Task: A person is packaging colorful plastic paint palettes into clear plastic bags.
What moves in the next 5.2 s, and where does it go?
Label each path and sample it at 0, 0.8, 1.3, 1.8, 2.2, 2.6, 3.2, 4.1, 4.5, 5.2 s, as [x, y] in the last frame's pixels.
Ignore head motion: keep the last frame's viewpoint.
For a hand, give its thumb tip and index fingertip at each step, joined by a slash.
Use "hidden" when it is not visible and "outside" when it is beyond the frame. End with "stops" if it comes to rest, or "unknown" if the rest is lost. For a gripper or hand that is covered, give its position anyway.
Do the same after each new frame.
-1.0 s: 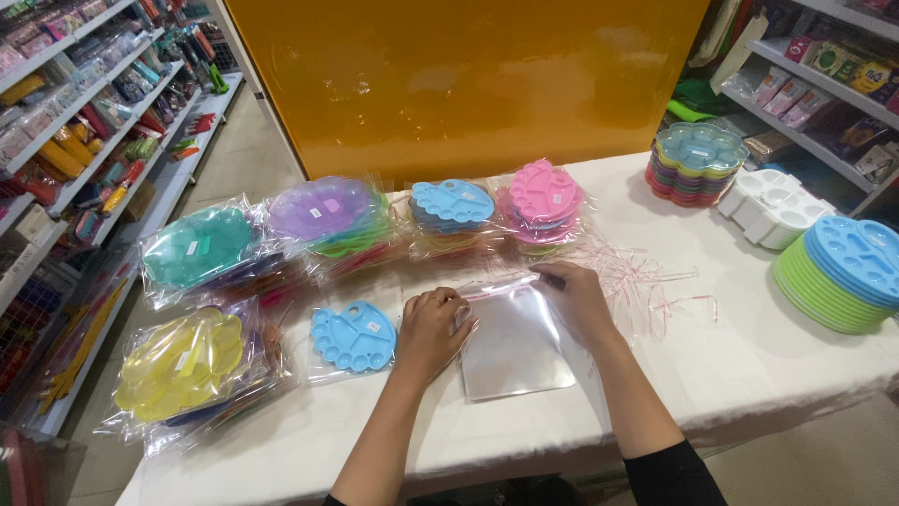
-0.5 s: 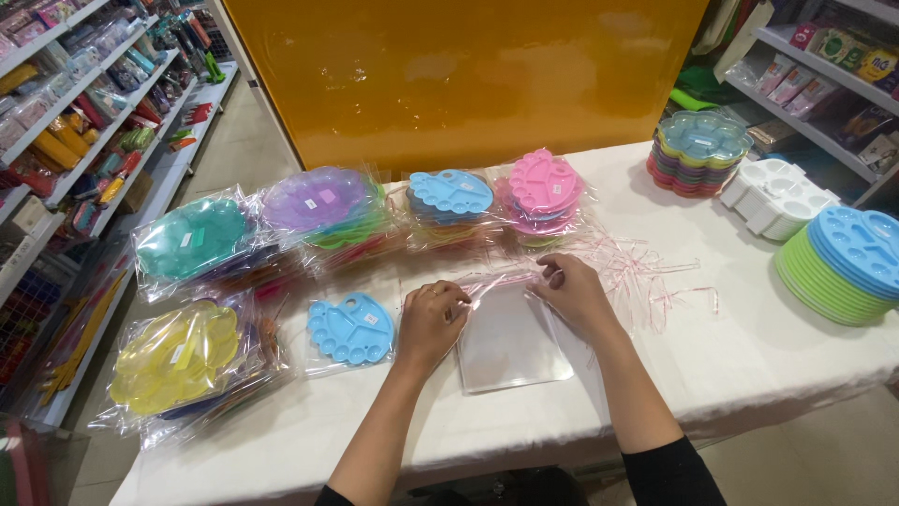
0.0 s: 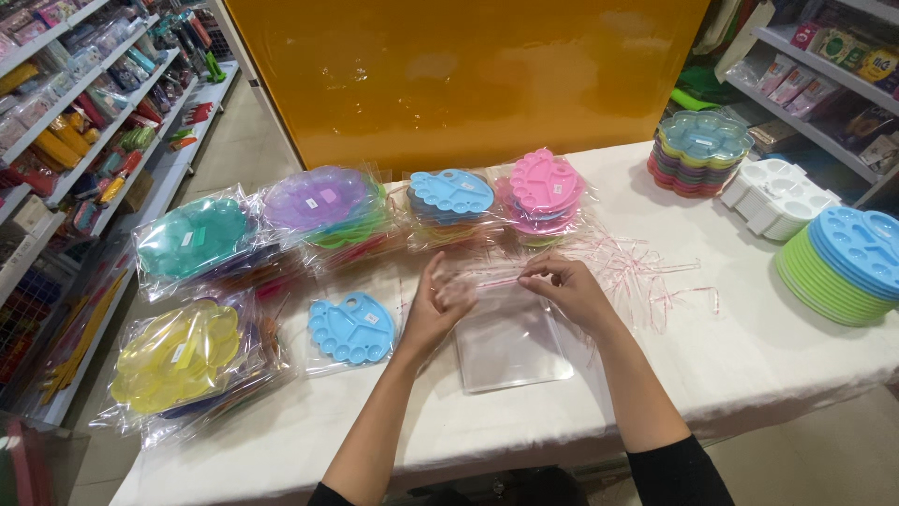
blue oval paint palette: [863, 247] [863, 247] [881, 245] [887, 241] outside [559, 222] [497, 251] [494, 277] [495, 278] [502, 280]
thin pink and white peel strip: [499, 281] [685, 274] [746, 343] stops
left hand: [475, 305]/[435, 251] [476, 298]/[465, 269] [474, 299]/[468, 275] [472, 303]/[470, 279] [474, 301]/[472, 279] [479, 306]/[475, 280] [482, 304]/[479, 282] [484, 301]/[481, 293] [482, 299]/[481, 293] [488, 301]/[487, 297]
right hand: [521, 285]/[519, 277] [704, 281]/[715, 269] [897, 292]/outside outside outside [626, 220]/[615, 211] [547, 242]/[539, 233] [537, 257]/[526, 240] [541, 263]/[529, 245] [530, 257]/[529, 237]

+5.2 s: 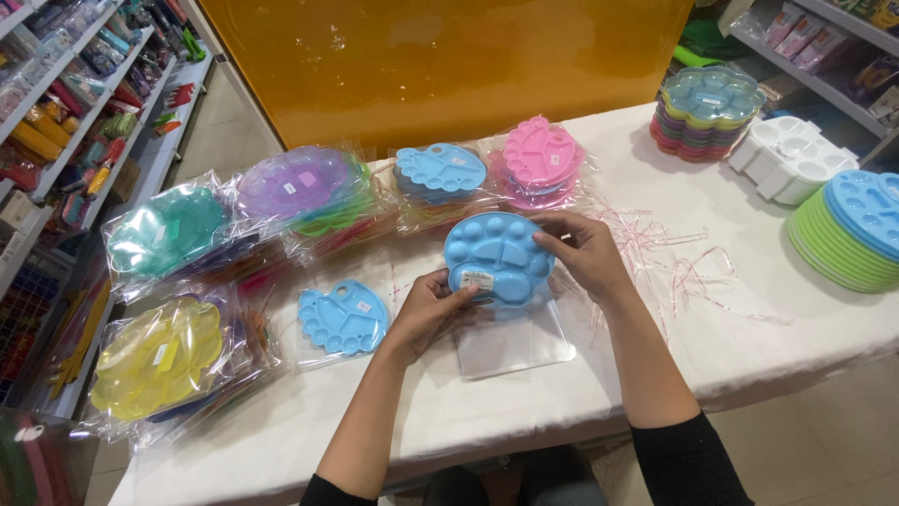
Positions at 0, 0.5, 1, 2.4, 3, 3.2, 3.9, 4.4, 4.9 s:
blue oval paint palette: [499, 260] [499, 268] [505, 274] [503, 285] [491, 315] [486, 318] [486, 315] [491, 310] [488, 317]
left hand: [484, 284]/[483, 279] [483, 287]/[485, 279] [476, 278]/[488, 280] [480, 286]/[486, 290] [465, 267]/[478, 255] [468, 267]/[481, 255] [449, 259]/[459, 244] stops
right hand: [527, 236]/[525, 214] [527, 247]/[524, 227] [535, 246]/[534, 230] [517, 245]/[514, 226] [502, 256]/[494, 255] [496, 262]/[489, 262] [502, 270]/[497, 214] [512, 230]/[517, 212] [445, 253]/[450, 249]

